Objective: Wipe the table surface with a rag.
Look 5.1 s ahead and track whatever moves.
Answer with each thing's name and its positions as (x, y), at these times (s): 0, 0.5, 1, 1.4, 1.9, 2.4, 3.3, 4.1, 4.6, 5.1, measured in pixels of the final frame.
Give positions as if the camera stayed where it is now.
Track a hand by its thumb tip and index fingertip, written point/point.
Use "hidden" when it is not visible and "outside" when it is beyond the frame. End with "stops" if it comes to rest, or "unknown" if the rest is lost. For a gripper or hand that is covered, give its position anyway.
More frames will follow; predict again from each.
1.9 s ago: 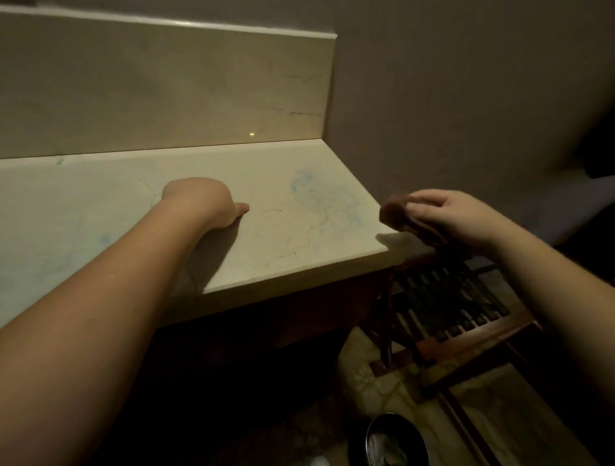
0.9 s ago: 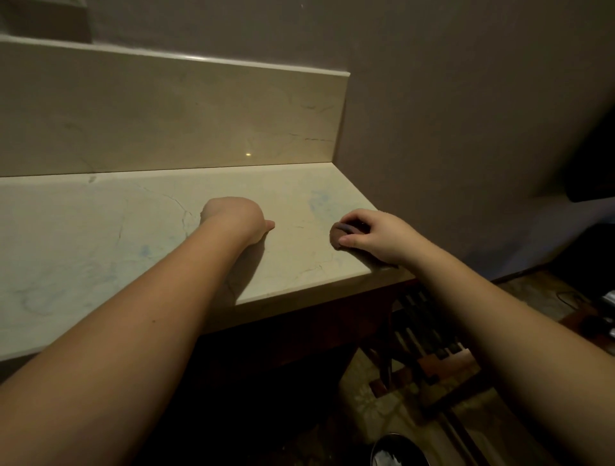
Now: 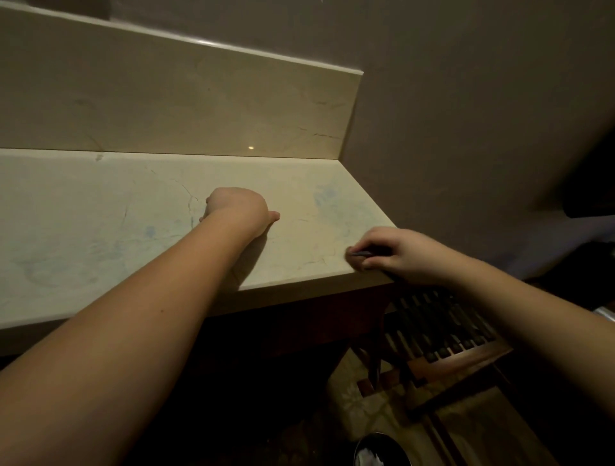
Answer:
brown rag: (365, 256) (324, 258) (306, 195) (320, 201) (264, 159) (330, 158) (334, 169) (312, 160) (334, 173) (340, 210)
left hand: (277, 214)/(239, 221) (277, 209)/(239, 222) (274, 210)/(240, 209) (274, 210)/(240, 207) (273, 212)/(240, 204) (274, 211)/(241, 204) (275, 211)/(241, 200) (274, 211)/(241, 203) (276, 210)/(243, 199) (277, 210)/(245, 196)
right hand: (362, 264)/(350, 253) (325, 259)/(307, 249) (303, 197)/(295, 191) (318, 203)/(308, 197) (264, 157)/(264, 156) (324, 159)/(330, 159) (332, 167)/(329, 164) (308, 161)/(310, 159) (330, 173)/(328, 171) (341, 211)/(328, 206)

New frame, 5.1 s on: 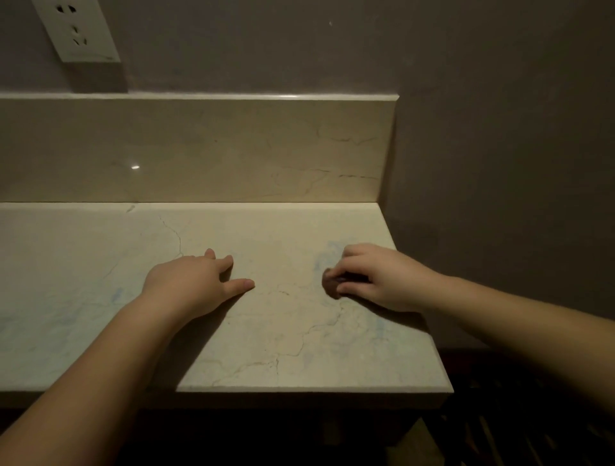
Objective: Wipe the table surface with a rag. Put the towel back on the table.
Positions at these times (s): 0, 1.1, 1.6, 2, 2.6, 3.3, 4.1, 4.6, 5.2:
brown rag: (338, 282) (373, 216) (408, 307) (386, 259) (392, 301) (372, 250) (329, 336) outside outside
left hand: (254, 277)/(234, 254) (255, 276)/(231, 260) (275, 295)/(261, 275) (307, 325)/(284, 322) (303, 326)/(289, 306) (293, 316)/(290, 289) (264, 300)/(286, 284) (347, 402)/(359, 382) outside
right hand: (337, 284)/(325, 274) (366, 216)/(368, 208) (401, 309)/(395, 297) (380, 260)/(378, 253) (381, 303)/(377, 291) (362, 254)/(364, 247) (327, 345)/(315, 326) outside/(420, 451) outside

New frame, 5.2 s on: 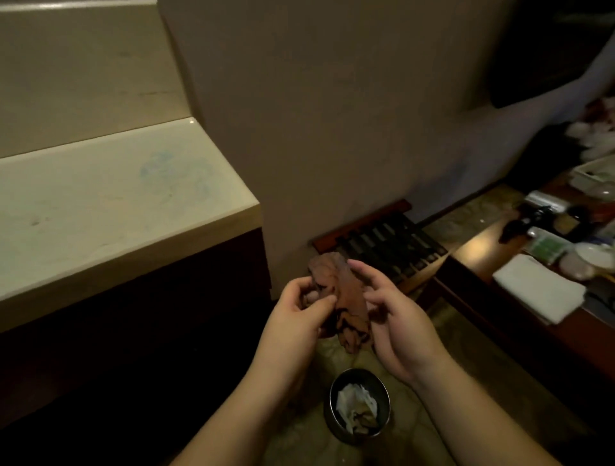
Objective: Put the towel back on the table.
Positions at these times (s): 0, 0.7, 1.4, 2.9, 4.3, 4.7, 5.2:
brown rag: (341, 298) (424, 254) (397, 291) (385, 298) stops
folded white towel: (539, 287) (539, 287) (539, 287) (539, 287) (539, 287) (540, 290) (542, 303)
left hand: (336, 293)/(330, 275) (429, 260)/(421, 237) (379, 270)/(381, 268) (407, 290)/(406, 291) (537, 271)/(526, 266) (528, 274)/(503, 265) (538, 295)/(516, 298)
right hand: (359, 289)/(342, 261) (426, 253)/(426, 232) (411, 298)/(405, 299) (436, 315)/(432, 317) (595, 310)/(594, 309) (565, 294)/(565, 305) (573, 309)/(564, 310)

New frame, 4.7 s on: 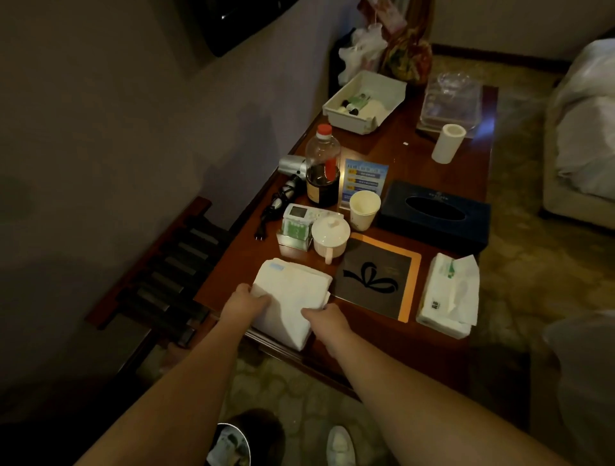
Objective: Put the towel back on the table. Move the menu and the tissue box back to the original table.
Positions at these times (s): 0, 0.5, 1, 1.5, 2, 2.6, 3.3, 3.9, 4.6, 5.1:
folded white towel: (290, 302) (288, 325) (216, 443) outside hidden hidden hidden hidden hidden hidden
left hand: (268, 294)/(249, 288) (270, 329)/(261, 334) outside/(187, 464) outside unknown
right hand: (301, 308)/(317, 308) (306, 330)/(310, 323) (223, 416)/(226, 411) outside unknown

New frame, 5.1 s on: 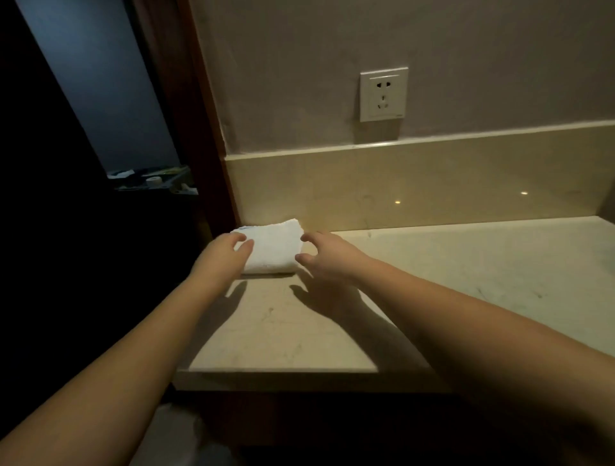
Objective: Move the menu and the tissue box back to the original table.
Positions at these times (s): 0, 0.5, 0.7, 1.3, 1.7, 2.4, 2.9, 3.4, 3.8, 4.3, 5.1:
left hand: (250, 237)/(246, 232) (604, 429)/(608, 418) outside outside unknown
right hand: (296, 252)/(302, 234) outside outside unknown

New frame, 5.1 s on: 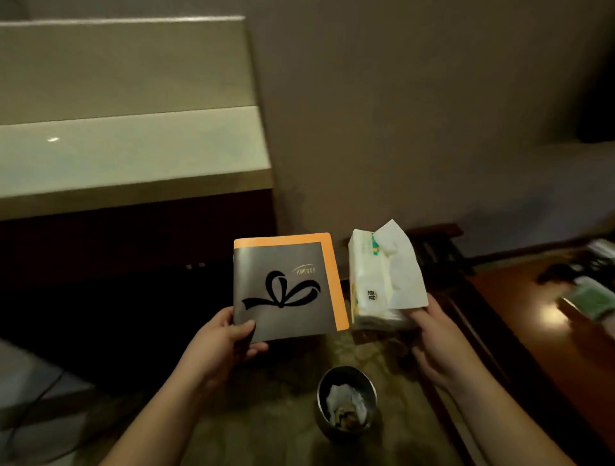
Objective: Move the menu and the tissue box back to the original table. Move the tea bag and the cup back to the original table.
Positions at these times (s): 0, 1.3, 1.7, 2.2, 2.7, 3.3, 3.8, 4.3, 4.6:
gray and orange menu with bow design: (288, 287) outside outside outside outside outside outside outside outside
white soft tissue pack: (384, 279) outside (7, 119) outside outside stops
left hand: (255, 325)/(255, 308) outside outside outside outside outside outside outside (98, 195)/(106, 193)
right hand: (398, 302)/(399, 283) (6, 98)/outside (6, 112)/(7, 115) outside outside outside outside (8, 143)/(24, 134) (169, 222)/(181, 204)

